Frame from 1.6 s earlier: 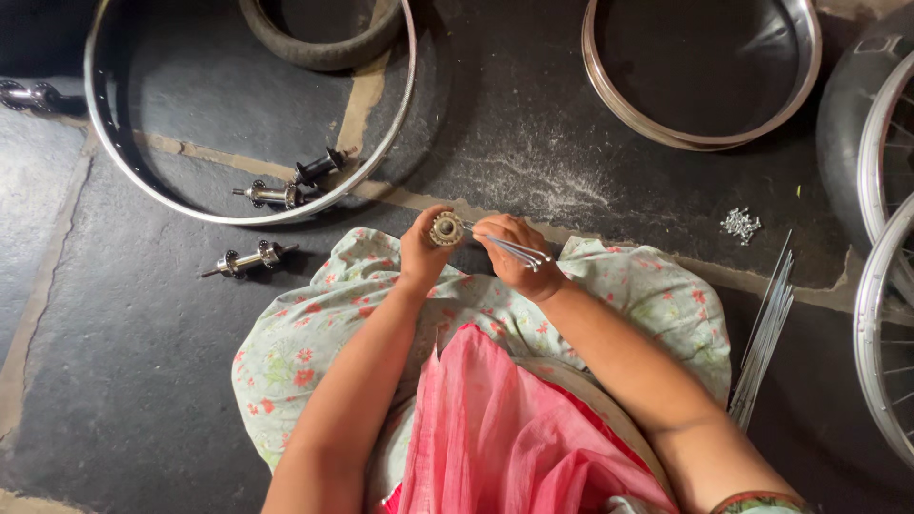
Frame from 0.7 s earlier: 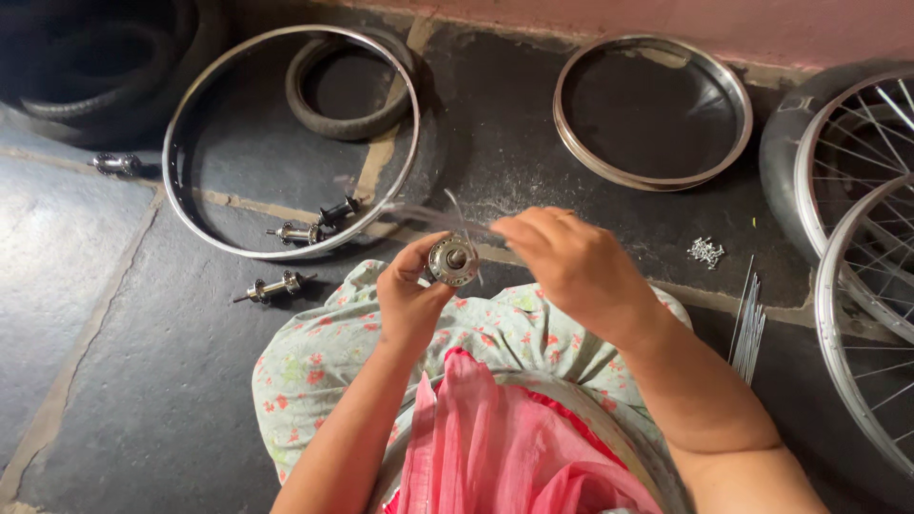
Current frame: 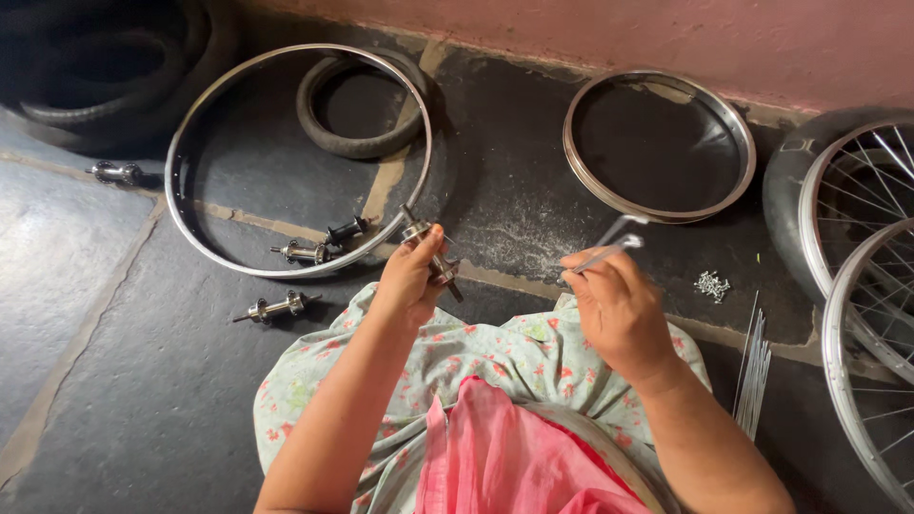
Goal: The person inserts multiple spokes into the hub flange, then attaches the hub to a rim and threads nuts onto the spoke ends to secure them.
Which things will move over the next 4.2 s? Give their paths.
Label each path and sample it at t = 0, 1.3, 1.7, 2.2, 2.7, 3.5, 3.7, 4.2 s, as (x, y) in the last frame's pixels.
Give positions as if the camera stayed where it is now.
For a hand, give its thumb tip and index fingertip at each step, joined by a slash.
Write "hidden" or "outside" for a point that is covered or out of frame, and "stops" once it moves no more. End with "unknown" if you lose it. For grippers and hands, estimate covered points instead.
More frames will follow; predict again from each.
silver wheel hub: (431, 253) (437, 257) (439, 258) (441, 258) (440, 258) (451, 256) (443, 248) (440, 247)
small bunch of spokes: (603, 250) (583, 302) (583, 301) (580, 291) (567, 303) (417, 204) (433, 187) (579, 267)
left hand: (436, 228)/(437, 233) (451, 255)/(453, 232) (460, 259)/(456, 238) (462, 259)/(454, 237) (463, 259)/(452, 236) (460, 262)/(462, 240) (451, 257)/(454, 229) (445, 257)/(446, 228)
right hand: (566, 273)/(571, 266) (523, 278)/(529, 268) (520, 276)/(525, 265) (503, 272)/(507, 257) (479, 270)/(484, 251) (466, 247)/(456, 232) (478, 235)/(473, 221) (517, 256)/(525, 241)

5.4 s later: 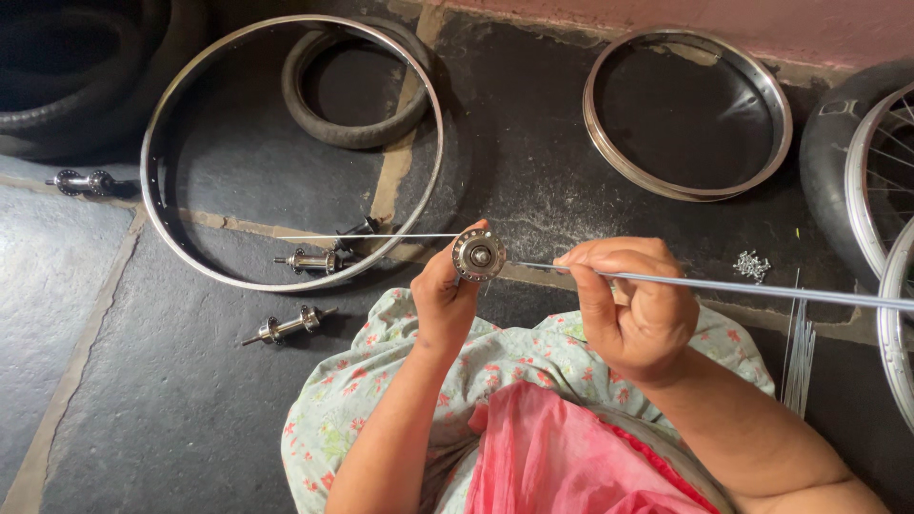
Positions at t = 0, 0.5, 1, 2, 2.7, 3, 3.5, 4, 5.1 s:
silver wheel hub: (478, 256) (471, 249) (478, 251) (487, 256) (480, 252) (483, 252) (488, 261) (483, 258) (462, 247)
small bunch of spokes: (693, 284) (690, 294) (683, 317) (541, 212) (687, 290) (695, 274) (551, 184) hidden hidden
left hand: (477, 267)/(477, 228) (475, 261)/(476, 228) (481, 266)/(483, 228) (485, 267)/(488, 233) (477, 262)/(476, 228) (481, 266)/(478, 230) (492, 268)/(480, 228) (485, 268)/(470, 224) (479, 257)/(463, 240)
right hand: (579, 269)/(600, 257) (569, 277)/(604, 266) (570, 286)/(611, 281) (514, 265)/(527, 244) (558, 285)/(587, 257) (552, 271)/(585, 244) (506, 268)/(512, 221) (755, 299)/(775, 278) (817, 397)/(835, 404)

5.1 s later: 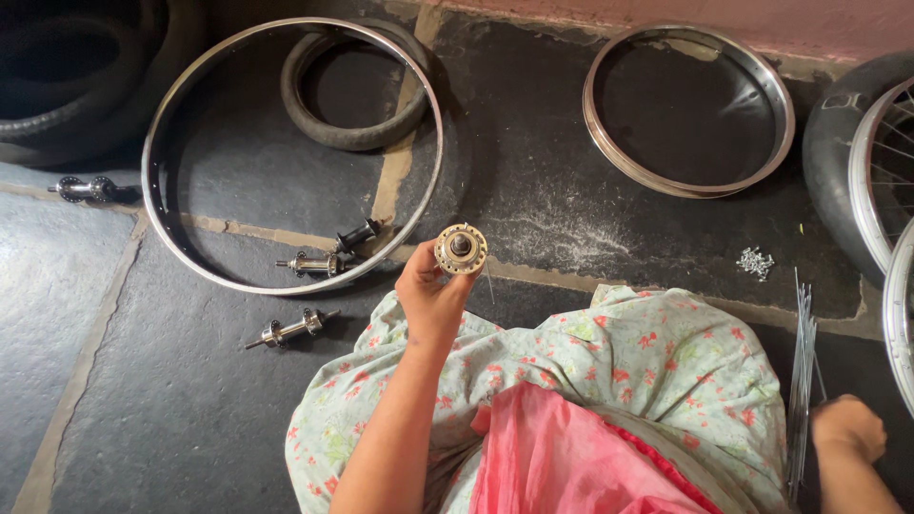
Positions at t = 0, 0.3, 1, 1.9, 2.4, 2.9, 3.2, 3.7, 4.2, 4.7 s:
silver wheel hub: (460, 248) (461, 255) (444, 267) (457, 269) (449, 267) (454, 270) (466, 269) (456, 263) (453, 256) (446, 253)
steel spoke: (821, 383) (845, 344) (664, 250) (675, 238) (576, 373) (561, 366) (514, 317) hidden hidden hidden
left hand: (477, 259)/(461, 242) (472, 265)/(452, 250) (470, 256)/(475, 259) (479, 261)/(466, 229) (464, 257)/(448, 223) (462, 259)/(455, 228) (474, 256)/(465, 228) (460, 262)/(454, 222) (457, 262)/(444, 216) (456, 264)/(428, 212)
right hand: (818, 394)/(836, 400) (835, 377)/(850, 375) (678, 323)/(674, 307) (733, 417)/(757, 408) (679, 478)/(688, 468) (644, 460)/(646, 450) (532, 357)/(534, 318) (757, 320)/(783, 302) (788, 397)/(811, 406) (849, 378)/(845, 378)

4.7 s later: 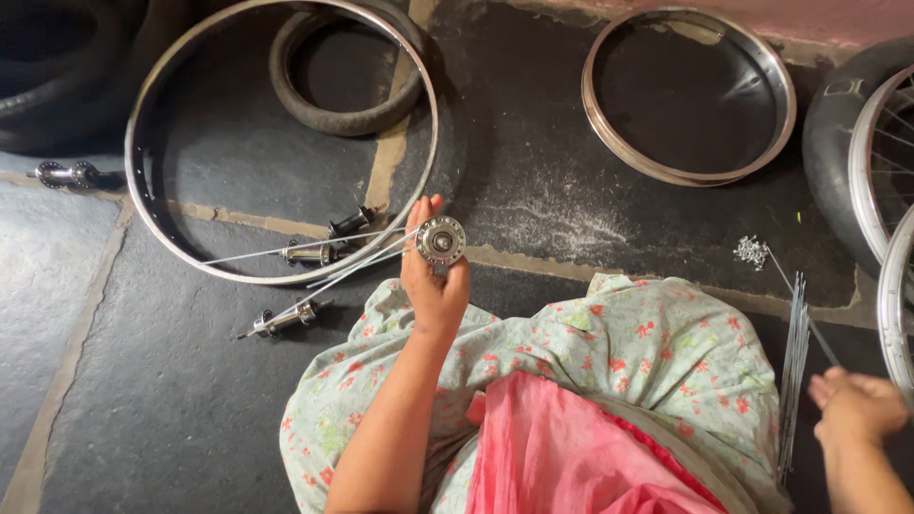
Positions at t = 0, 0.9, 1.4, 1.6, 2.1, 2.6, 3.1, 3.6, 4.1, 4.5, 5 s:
silver wheel hub: (440, 241) (450, 243) (458, 247) (459, 248) (463, 248) (472, 254) (468, 248) (459, 239) (455, 238) (459, 239) (464, 236)
steel spoke: (814, 328) (666, 349) (657, 355) (656, 354) (658, 342) (508, 256) hidden hidden hidden hidden hidden
steel spoke: hidden hidden hidden hidden hidden hidden hidden hidden (830, 384) (735, 294) (690, 241)
left hand: (450, 253)/(422, 200) (490, 251)/(446, 202) (491, 249)/(451, 205) (492, 251)/(458, 208) (492, 250)/(462, 208) (503, 260)/(472, 210) (502, 261)/(470, 209) (504, 262)/(455, 201) (499, 260)/(448, 198) (504, 263)/(452, 199) (512, 266)/(454, 195)
right hand: (836, 364)/(832, 364) (811, 470)/(829, 444) (733, 426)/(792, 398) (784, 439)/(806, 389) (711, 386)/(792, 362) (531, 238)/(506, 201) (738, 288)/(753, 263) (773, 377)/(795, 391) (812, 373)/(814, 381) (744, 299)/(750, 298) (586, 252)/(570, 253)

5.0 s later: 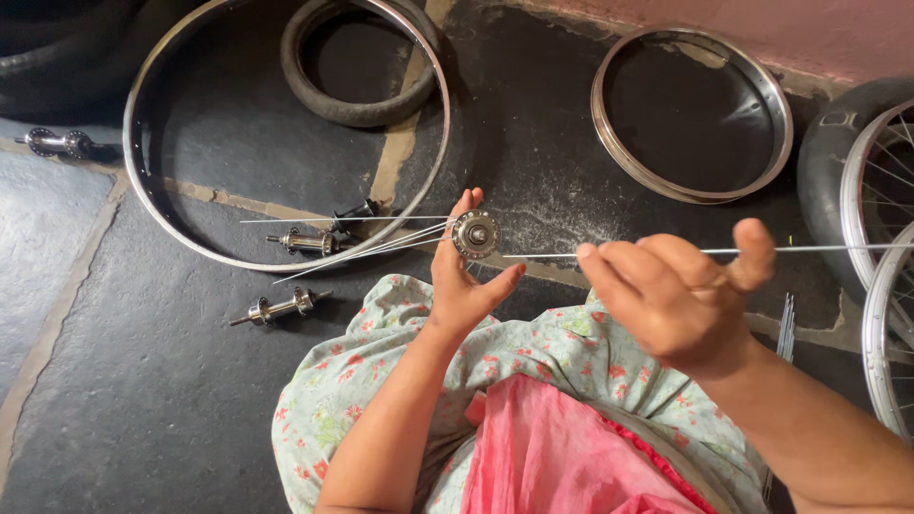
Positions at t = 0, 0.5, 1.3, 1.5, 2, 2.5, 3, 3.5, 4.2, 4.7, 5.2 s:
silver wheel hub: (474, 234) (481, 237) (481, 239) (483, 239) (479, 239) (478, 237) (471, 235) (473, 236) (481, 236) (492, 250) (492, 247)
steel spoke: (707, 251) (705, 240) (521, 233) hidden hidden hidden hidden hidden hidden hidden hidden
steel spoke: hidden hidden hidden hidden hidden hidden (805, 363) (671, 282) (667, 276) (558, 251) hidden
left hand: (520, 267)/(467, 192) (522, 269)/(473, 194) (519, 266)/(474, 197) (519, 265)/(473, 195) (503, 250)/(468, 199) (507, 252)/(468, 200) (502, 247)/(459, 197) (501, 247)/(463, 199) (510, 252)/(478, 206) (522, 264)/(502, 241) (522, 261)/(501, 235)
right hand: (602, 257)/(586, 256) (566, 254)/(555, 256) (598, 287)/(593, 303) (714, 275)/(711, 251) (756, 395)/(782, 407) (773, 406)/(783, 411) (793, 387)/(814, 388) (735, 294)/(708, 293) (694, 278)/(675, 289) (582, 267)/(575, 269) (766, 331)/(789, 329)

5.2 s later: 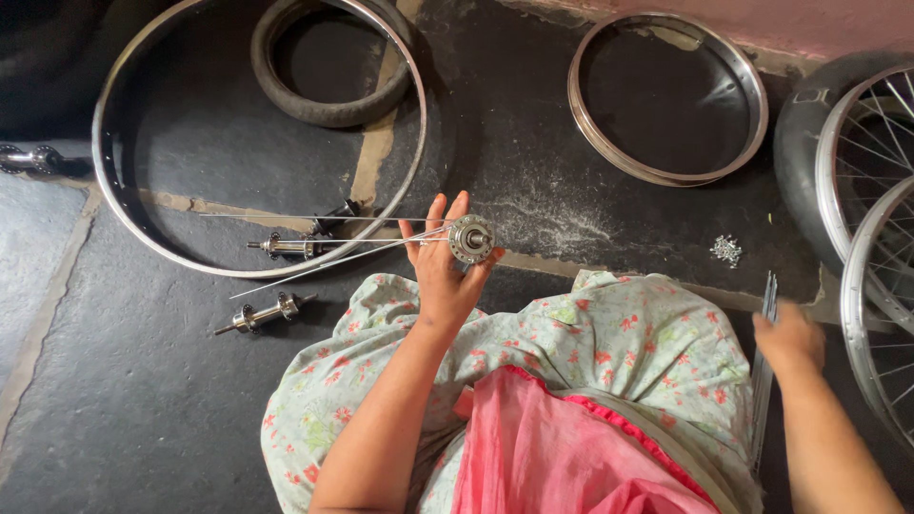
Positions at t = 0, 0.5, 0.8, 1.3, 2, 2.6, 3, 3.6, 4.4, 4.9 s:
silver wheel hub: (471, 238) (470, 240) (469, 239) (471, 244) (474, 247) (481, 251) (479, 250) (534, 314) (569, 342) (580, 380)
steel spoke: hidden hidden (798, 357) (698, 276) (651, 279) (571, 246) hidden hidden hidden hidden
left hand: (502, 251)/(480, 226) (502, 254)/(478, 221) (500, 255)/(477, 218) (504, 254)/(468, 206) (503, 248)/(475, 214) (509, 253)/(481, 220) (513, 253)/(482, 218) (550, 326)/(570, 292) (573, 389)/(561, 275) (587, 414)/(598, 298)
right hand: (748, 306)/(770, 303) (749, 374)/(769, 390) (778, 371)/(804, 373) (757, 298)/(730, 297) (632, 293)/(624, 283) (542, 270)/(540, 274) (596, 238)/(589, 246) (559, 294)/(534, 292) (623, 341)/(641, 317) (629, 383)/(637, 371)

